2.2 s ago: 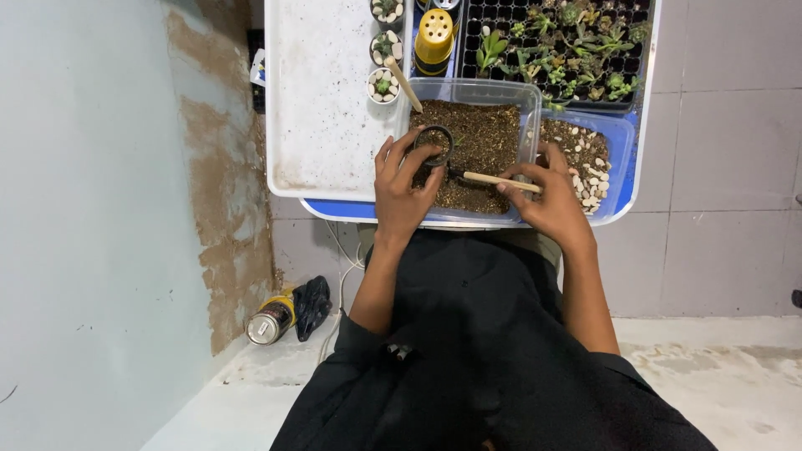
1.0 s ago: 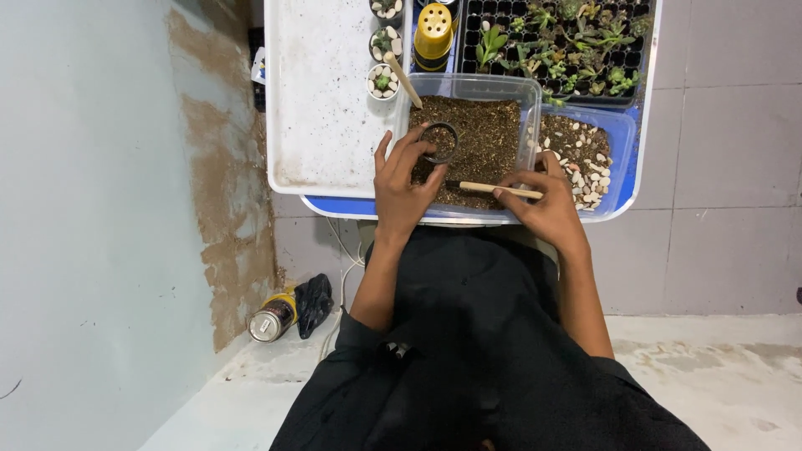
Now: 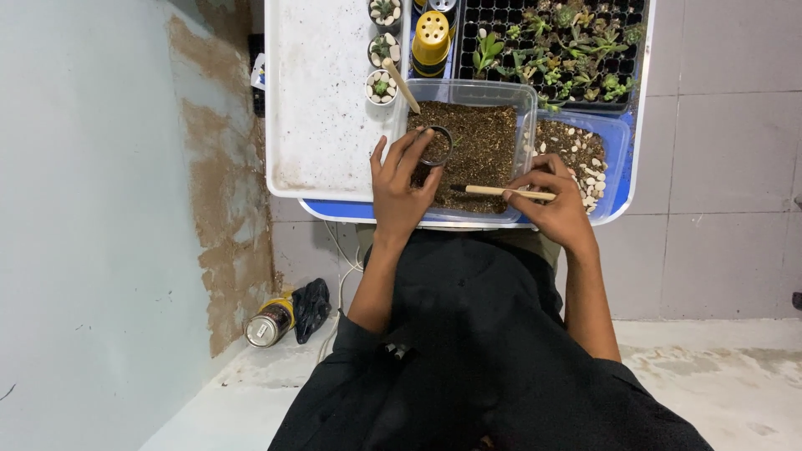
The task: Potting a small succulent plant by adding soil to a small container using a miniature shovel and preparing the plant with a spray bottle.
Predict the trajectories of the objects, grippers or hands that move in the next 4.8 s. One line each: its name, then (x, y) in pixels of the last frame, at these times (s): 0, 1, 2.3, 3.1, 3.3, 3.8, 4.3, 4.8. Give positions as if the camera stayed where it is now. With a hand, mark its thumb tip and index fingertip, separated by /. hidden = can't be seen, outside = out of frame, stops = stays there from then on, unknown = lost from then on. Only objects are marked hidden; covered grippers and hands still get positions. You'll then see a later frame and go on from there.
miniature shovel with wooden handle and black blade: (494, 192) (507, 157) (531, 171) (476, 185) (476, 185) (479, 188) (496, 188) (487, 196)
left hand: (438, 163)/(433, 131) (443, 167)/(419, 116) (440, 166)/(441, 139) (442, 164)/(448, 148) (441, 164)/(448, 147) (442, 167)/(438, 137) (442, 168)/(442, 153) (438, 165)/(447, 149)
right hand: (507, 197)/(509, 189) (522, 170)/(530, 160) (547, 176)/(550, 172) (484, 190)/(490, 184) (484, 192)/(488, 186) (485, 193)/(488, 188) (510, 194)/(514, 186) (497, 199)/(500, 194)

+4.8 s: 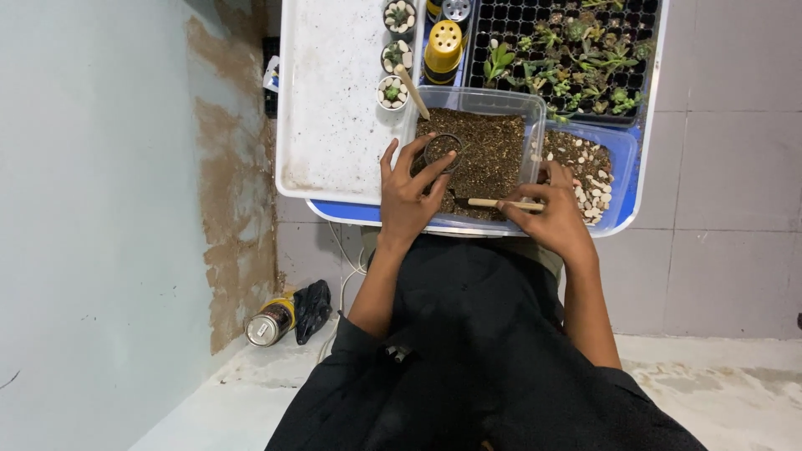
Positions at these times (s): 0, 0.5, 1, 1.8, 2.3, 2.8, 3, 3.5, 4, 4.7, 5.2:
small black plastic pot: (441, 157) (443, 156) (425, 152) (436, 153) (436, 153) (431, 154) (429, 153) (428, 155) (437, 153) stops
miniature shovel with wooden handle and black blade: (493, 203) (484, 201) (506, 188) (557, 170) (525, 154) (493, 150) (496, 150) (515, 163) (500, 177) (503, 178) (517, 180)
left hand: (446, 171)/(455, 155) (448, 171)/(439, 131) (435, 161)/(405, 124) (445, 164)/(448, 143) (446, 166)/(448, 143) (440, 166)/(422, 135) (438, 164)/(417, 133) (441, 162)/(413, 128) (443, 170)/(420, 124) stops
right hand: (503, 207)/(505, 201) (494, 204)/(498, 198) (516, 193)/(521, 191) (569, 176)/(581, 183) (537, 171)/(551, 167) (507, 159)/(516, 166) (512, 160)/(519, 167) (533, 176)/(540, 184) (517, 191)/(531, 191) (531, 188)/(536, 187) (545, 187)/(549, 190)

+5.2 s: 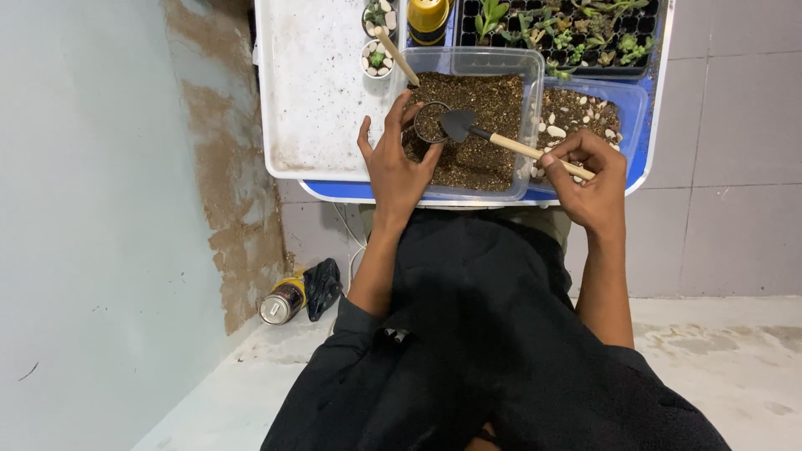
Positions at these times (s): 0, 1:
miniature shovel with wooden handle and black blade: (515, 147) (580, 116)
left hand: (439, 142)/(407, 92) (436, 141)/(432, 121)
right hand: (545, 153)/(550, 156) (599, 128)/(610, 126)

